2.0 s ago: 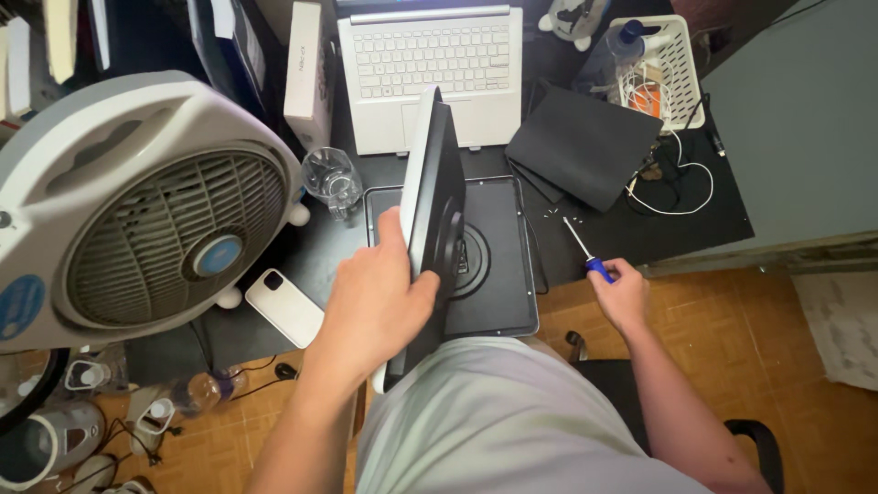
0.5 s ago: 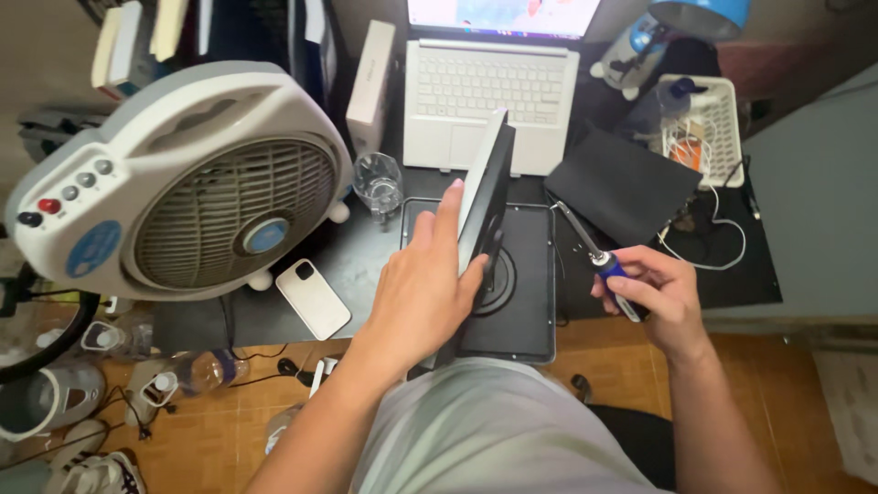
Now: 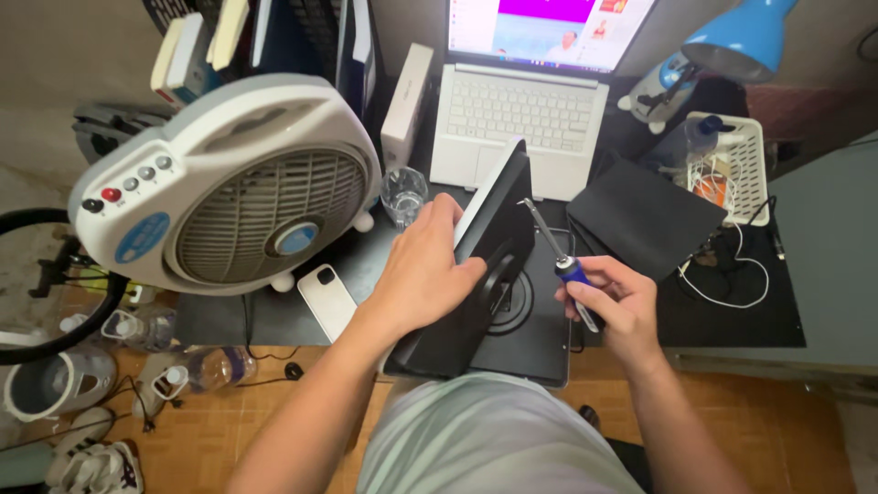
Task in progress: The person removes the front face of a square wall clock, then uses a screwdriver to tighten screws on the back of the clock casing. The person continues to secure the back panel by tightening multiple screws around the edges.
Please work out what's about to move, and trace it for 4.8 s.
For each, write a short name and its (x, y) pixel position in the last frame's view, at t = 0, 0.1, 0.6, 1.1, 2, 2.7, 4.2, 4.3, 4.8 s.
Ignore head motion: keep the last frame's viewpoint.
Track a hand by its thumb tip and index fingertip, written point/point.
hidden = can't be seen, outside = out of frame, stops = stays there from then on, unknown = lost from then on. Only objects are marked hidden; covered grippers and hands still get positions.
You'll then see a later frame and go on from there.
square black wall clock with white rim: (473, 268) (470, 271) (458, 280) (457, 280) (458, 283) (461, 288) stops
blue-handled screwdriver: (567, 268) (561, 260) (531, 255) (526, 254) (534, 252) (542, 262) (572, 234) stops
small silver screw: (521, 202) (514, 195) (478, 196) (474, 196) (474, 197) (481, 205) (485, 208) stops
left hand: (473, 262)/(456, 222) (469, 260)/(454, 214) (450, 256)/(449, 211) (447, 256)/(447, 210) (459, 235)/(444, 221) (475, 211)/(450, 224) (480, 217)/(460, 225) stops
right hand: (575, 287)/(567, 269) (569, 280)/(562, 264) (535, 273)/(531, 259) (529, 273)/(526, 257) (538, 273)/(534, 260) (549, 279)/(543, 269) (588, 255)/(589, 226) (590, 256)/(590, 225) (594, 252)/(596, 221)

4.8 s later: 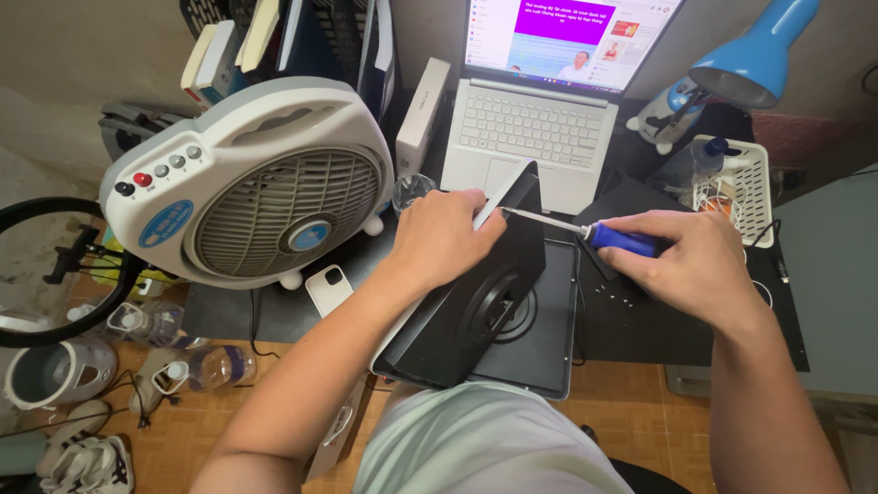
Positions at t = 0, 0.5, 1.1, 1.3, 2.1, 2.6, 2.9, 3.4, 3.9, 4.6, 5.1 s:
blue-handled screwdriver: (593, 235) (593, 242) (581, 257) (579, 263) (590, 243) (589, 243) (593, 246) (600, 236) (608, 230) (604, 240) (605, 240)
left hand: (500, 213)/(477, 220) (500, 215)/(477, 221) (505, 231)/(471, 228) (506, 238)/(471, 227) (504, 236)/(468, 228) (503, 235)/(468, 225) (509, 239)/(472, 233) stops
right hand: (608, 254)/(612, 224) (607, 264)/(609, 237) (590, 282)/(603, 265) (597, 306)/(608, 269) (632, 280)/(649, 245) (641, 280)/(666, 246) (675, 238)/(655, 251) (693, 231)/(666, 264) (682, 252)/(682, 227) (653, 278)/(677, 247) (663, 230)/(669, 265)

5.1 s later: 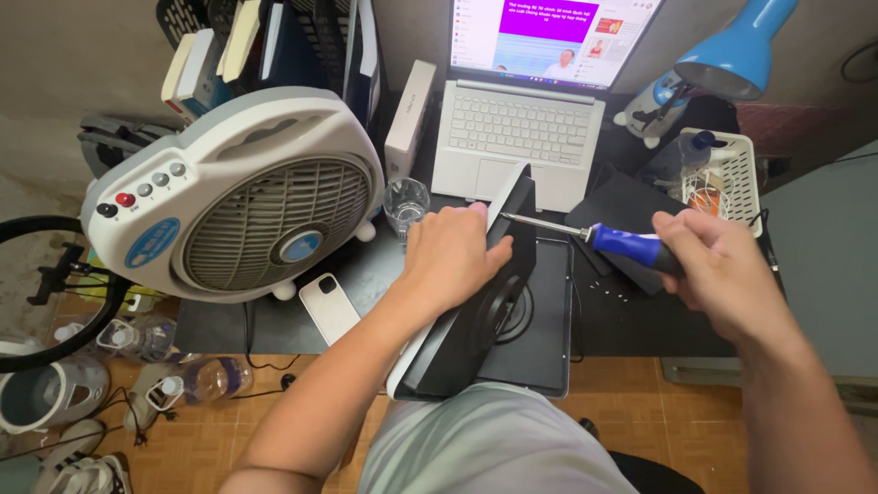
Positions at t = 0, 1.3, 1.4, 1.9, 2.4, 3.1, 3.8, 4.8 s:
blue-handled screwdriver: (599, 237) (593, 252) (593, 251) (591, 253) (599, 239) (595, 243) (590, 251) (588, 252)
right hand: (655, 226)/(663, 260) (617, 283)/(619, 266) (623, 284)/(622, 261) (623, 262)/(620, 274) (627, 264)/(628, 230) (621, 270)/(624, 243) (611, 268)/(613, 256) (609, 279)/(618, 251)

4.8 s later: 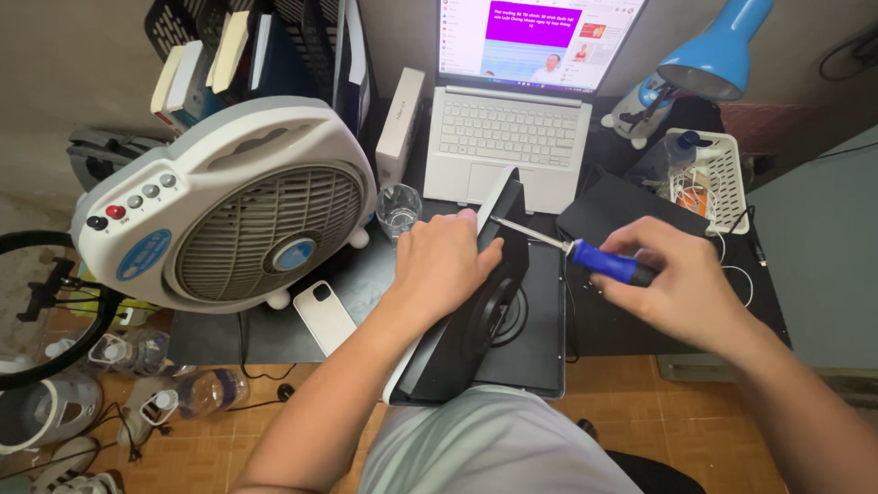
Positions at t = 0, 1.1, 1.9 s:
right hand: (599, 277)/(606, 250) (586, 279)/(593, 268) (591, 264)/(605, 241)

